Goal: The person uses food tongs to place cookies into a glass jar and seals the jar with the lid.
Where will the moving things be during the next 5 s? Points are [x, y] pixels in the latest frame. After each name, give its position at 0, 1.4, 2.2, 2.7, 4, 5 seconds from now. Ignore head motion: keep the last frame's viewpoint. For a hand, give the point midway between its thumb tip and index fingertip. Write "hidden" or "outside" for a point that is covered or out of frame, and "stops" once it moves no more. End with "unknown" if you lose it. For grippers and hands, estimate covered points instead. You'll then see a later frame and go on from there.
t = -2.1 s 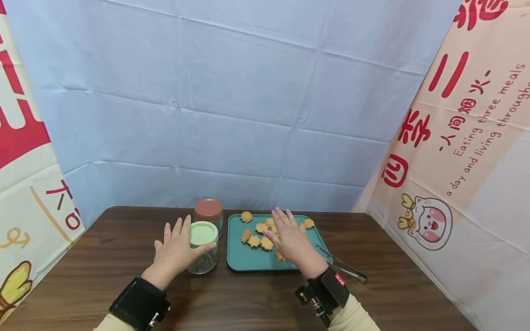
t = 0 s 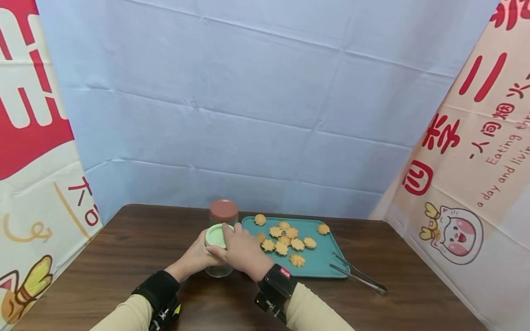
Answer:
right hand: [222, 235] [216, 238] [213, 240] [220, 250] stops

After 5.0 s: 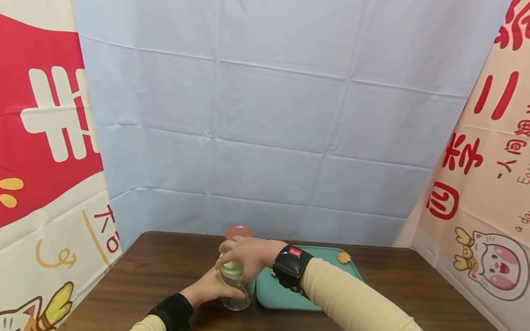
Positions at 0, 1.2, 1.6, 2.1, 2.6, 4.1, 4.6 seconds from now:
light green jar lid: [234, 267] [265, 257] [275, 257] [288, 260] [298, 260] [342, 263] [354, 267]
right hand: [238, 274] [266, 260] [273, 260] [288, 262] [297, 262] [341, 264] [353, 268]

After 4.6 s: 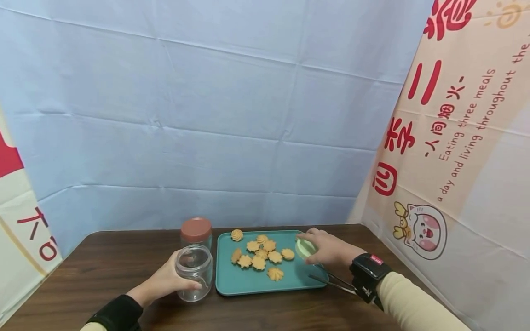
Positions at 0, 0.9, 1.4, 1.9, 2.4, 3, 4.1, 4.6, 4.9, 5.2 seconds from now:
light green jar lid: [307, 248] [324, 248] [332, 250] [337, 255] [338, 261] stops
metal food tongs: [333, 281] [333, 281] [333, 281] [333, 281] [333, 281] [333, 281] [327, 275] [331, 277] [331, 271] [329, 264]
right hand: [307, 249] [323, 249] [330, 251] [336, 255] [337, 262] [338, 261] [335, 280] [339, 286] [341, 280] [340, 270]

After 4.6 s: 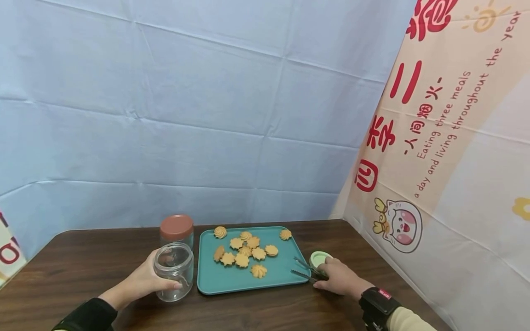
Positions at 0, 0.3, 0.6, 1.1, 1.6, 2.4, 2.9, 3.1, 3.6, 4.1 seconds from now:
metal food tongs: [314, 272] [314, 267] [312, 260] [312, 256] [310, 250] [301, 242] [299, 240] [296, 241] [294, 240] [295, 237]
right hand: [321, 281] [323, 275] [322, 265] [321, 262] [319, 256] [311, 247] [308, 245] [306, 245] [302, 246] [302, 244]

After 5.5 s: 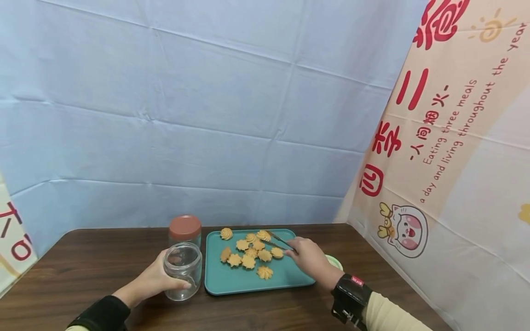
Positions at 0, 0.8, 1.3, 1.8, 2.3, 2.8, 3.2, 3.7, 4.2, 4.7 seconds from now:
metal food tongs: [283, 245] [256, 247] [240, 247] [222, 250] [208, 254] [230, 246] [237, 248] [241, 251] stops
flower-shaped cookie: [264, 236] [235, 239] [221, 241] [201, 245] [181, 259] [175, 274] stops
right hand: [291, 249] [265, 253] [251, 253] [232, 257] [219, 261] [239, 256] [249, 261] [250, 262] stops

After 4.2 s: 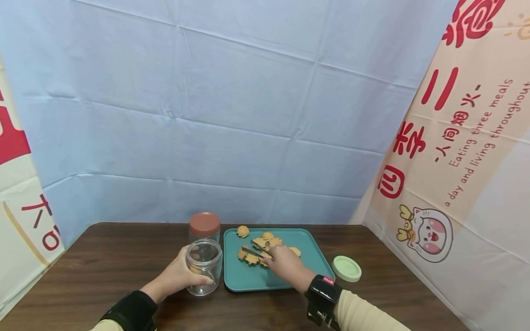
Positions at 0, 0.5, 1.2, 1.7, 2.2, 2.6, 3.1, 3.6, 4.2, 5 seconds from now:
metal food tongs: [261, 251] [257, 252] [254, 256] [257, 251] [261, 248] [263, 244] [260, 240] [250, 241] [234, 245] [231, 248]
pair of flower-shaped cookies: [247, 257] [247, 257] [240, 253] [243, 249] [246, 246] [247, 240] [242, 236] [231, 237] [214, 242] [205, 281]
right hand: [271, 263] [269, 263] [265, 265] [269, 261] [274, 258] [275, 253] [272, 250] [264, 249] [247, 255] [241, 257]

